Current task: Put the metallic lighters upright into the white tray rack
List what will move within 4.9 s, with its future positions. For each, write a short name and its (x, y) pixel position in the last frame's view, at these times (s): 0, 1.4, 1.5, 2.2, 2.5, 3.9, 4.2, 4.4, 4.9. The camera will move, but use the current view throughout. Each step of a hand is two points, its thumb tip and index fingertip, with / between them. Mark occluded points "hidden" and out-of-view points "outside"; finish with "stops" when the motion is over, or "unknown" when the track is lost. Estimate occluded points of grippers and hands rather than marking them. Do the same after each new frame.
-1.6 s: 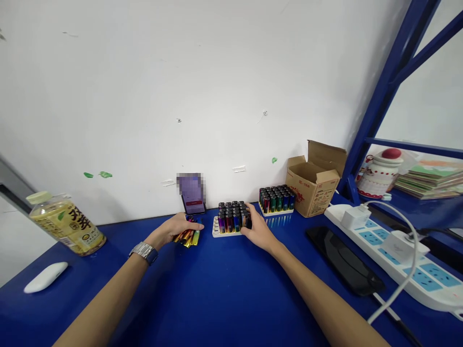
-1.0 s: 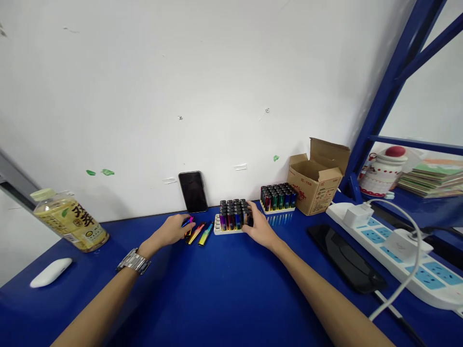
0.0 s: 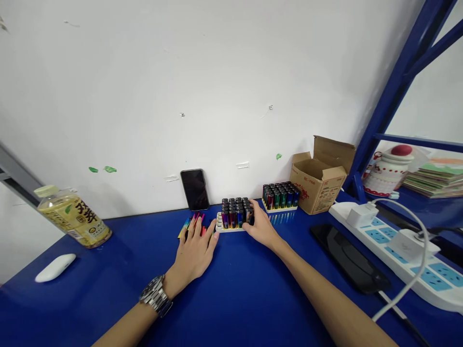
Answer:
second bunch of rainbow lighters: (225, 215) (224, 216) (215, 212) (223, 217) (213, 209) (187, 236) (195, 242) (197, 243) (193, 245)
left hand: (216, 233)/(214, 219) (228, 211)/(224, 212) (220, 210)/(220, 210) (229, 217)/(227, 213) (221, 208)/(218, 207) (192, 234)/(189, 229) (197, 232)/(195, 230) (208, 223)/(206, 223) (232, 202)/(232, 199)

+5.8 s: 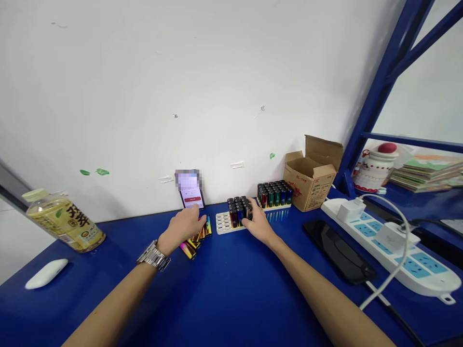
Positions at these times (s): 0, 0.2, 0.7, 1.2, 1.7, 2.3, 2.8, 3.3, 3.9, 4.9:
white tray rack: (231, 226) (231, 226) (231, 226) (231, 226) (231, 226) (231, 226) (231, 226) (242, 216) (242, 217) (245, 223)
third bunch of rainbow lighters: (233, 213) (233, 213) (230, 213) (230, 213) (225, 211) (223, 209) (228, 212) (205, 231) (203, 233) (197, 230)
left hand: (206, 216)/(199, 218) (231, 217)/(225, 217) (232, 208)/(224, 216) (234, 214)/(230, 213) (234, 211)/(230, 210) (230, 208)/(226, 211) (237, 207)/(233, 203) (222, 215)/(213, 221) (219, 216)/(213, 218) (257, 214)/(254, 196)
right hand: (244, 220)/(243, 200) (244, 220)/(242, 200) (244, 220)/(242, 200) (244, 221)/(242, 200) (244, 220)/(243, 200) (245, 220)/(242, 201) (244, 220)/(241, 201) (258, 217)/(254, 196) stops

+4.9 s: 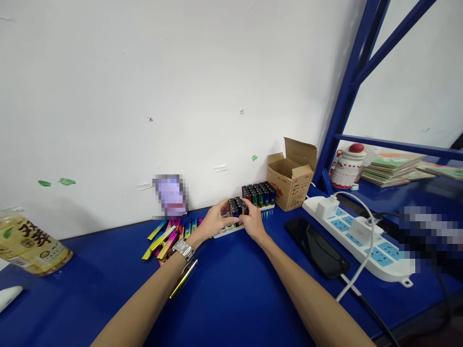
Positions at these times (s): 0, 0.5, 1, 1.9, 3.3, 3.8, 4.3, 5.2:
fourth bunch of rainbow lighters: (231, 208) (231, 205) (235, 198) (217, 201) (219, 210) (226, 209) (189, 235) (187, 244)
left hand: (241, 218)/(238, 200) (241, 207)/(233, 193) (239, 200)/(233, 184) (233, 202)/(225, 198) (229, 209)/(226, 205) (235, 207)/(233, 204) (203, 227)/(193, 226) (200, 226)/(200, 222)

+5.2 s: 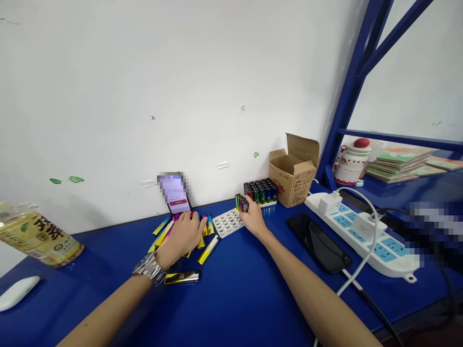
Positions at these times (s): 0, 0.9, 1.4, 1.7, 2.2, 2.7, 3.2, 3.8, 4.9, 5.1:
white tray rack: (229, 223) (229, 219) (247, 228) (246, 231) (246, 231) (252, 239) (258, 251) (237, 260) (205, 248) (205, 245)
fifth bunch of rainbow lighters: (242, 204) (243, 202) (237, 198) (225, 210) (227, 214) (226, 219) (222, 220) (222, 220) hidden hidden
silver-yellow metallic lighter: (182, 278) (182, 278) (182, 278) (182, 278) (182, 278) (182, 278) (182, 278) (189, 287) (217, 275) (216, 271)
left hand: (202, 221)/(202, 218) (244, 231)/(243, 225) (256, 243)/(255, 229) (239, 249)/(239, 254) (157, 234)/(161, 239) (161, 234)/(165, 235) (159, 233)/(164, 234) (200, 282)/(209, 268) (207, 282)/(219, 274) (208, 278)/(220, 269)
right hand: (243, 214)/(239, 195) (236, 202)/(236, 202) (231, 197)/(233, 199) (219, 211)/(223, 208) (221, 211)/(225, 205) (222, 207)/(225, 206) (249, 250)/(250, 240) (234, 251)/(238, 248) (220, 220)/(221, 220) (228, 220)/(232, 218)

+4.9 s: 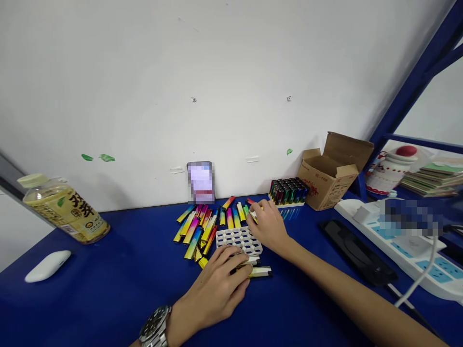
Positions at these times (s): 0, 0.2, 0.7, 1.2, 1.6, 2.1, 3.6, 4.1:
gold metallic lighter: hidden hidden (260, 211) (264, 206) (273, 214) (272, 214) (230, 220) (229, 221)
right hand: (251, 215)/(250, 215) (256, 216)/(259, 214) (257, 213)/(259, 217) (261, 205)/(259, 210) (260, 211)/(274, 229) (261, 219)/(275, 228) (227, 219)/(226, 218) (222, 226)/(234, 225)

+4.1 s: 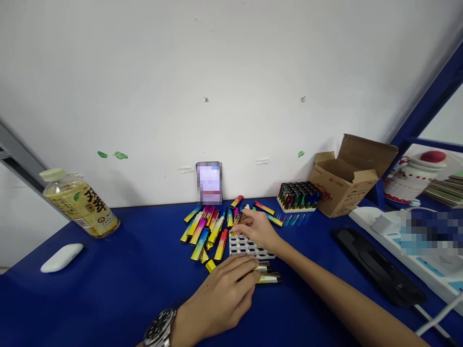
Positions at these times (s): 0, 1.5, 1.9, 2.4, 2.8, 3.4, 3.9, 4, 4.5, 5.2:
white tray rack: (252, 244) (253, 244) (253, 244) (253, 244) (253, 244) (253, 244) (253, 244) (253, 244) (253, 244) (262, 240)
green-gold metallic lighter: (275, 220) (283, 208) (284, 210) (284, 216) (284, 216) (284, 216) (285, 216) (284, 216) (285, 217) (272, 214)
left hand: (253, 286)/(266, 278) (254, 285)/(268, 276) (253, 286)/(267, 277) (253, 285)/(267, 277) (253, 286)/(266, 276) (253, 285)/(266, 277) (253, 285)/(266, 277) (252, 285)/(266, 277) (252, 284)/(265, 275) (251, 281)/(255, 263)
right hand: (230, 227)/(242, 227) (270, 208)/(276, 211) (272, 208)/(273, 216) (267, 221)/(284, 228) (268, 221)/(284, 228) (269, 220)/(285, 228) (271, 221)/(286, 228) (271, 221)/(286, 227) (271, 220)/(286, 227) (262, 214)/(266, 213)

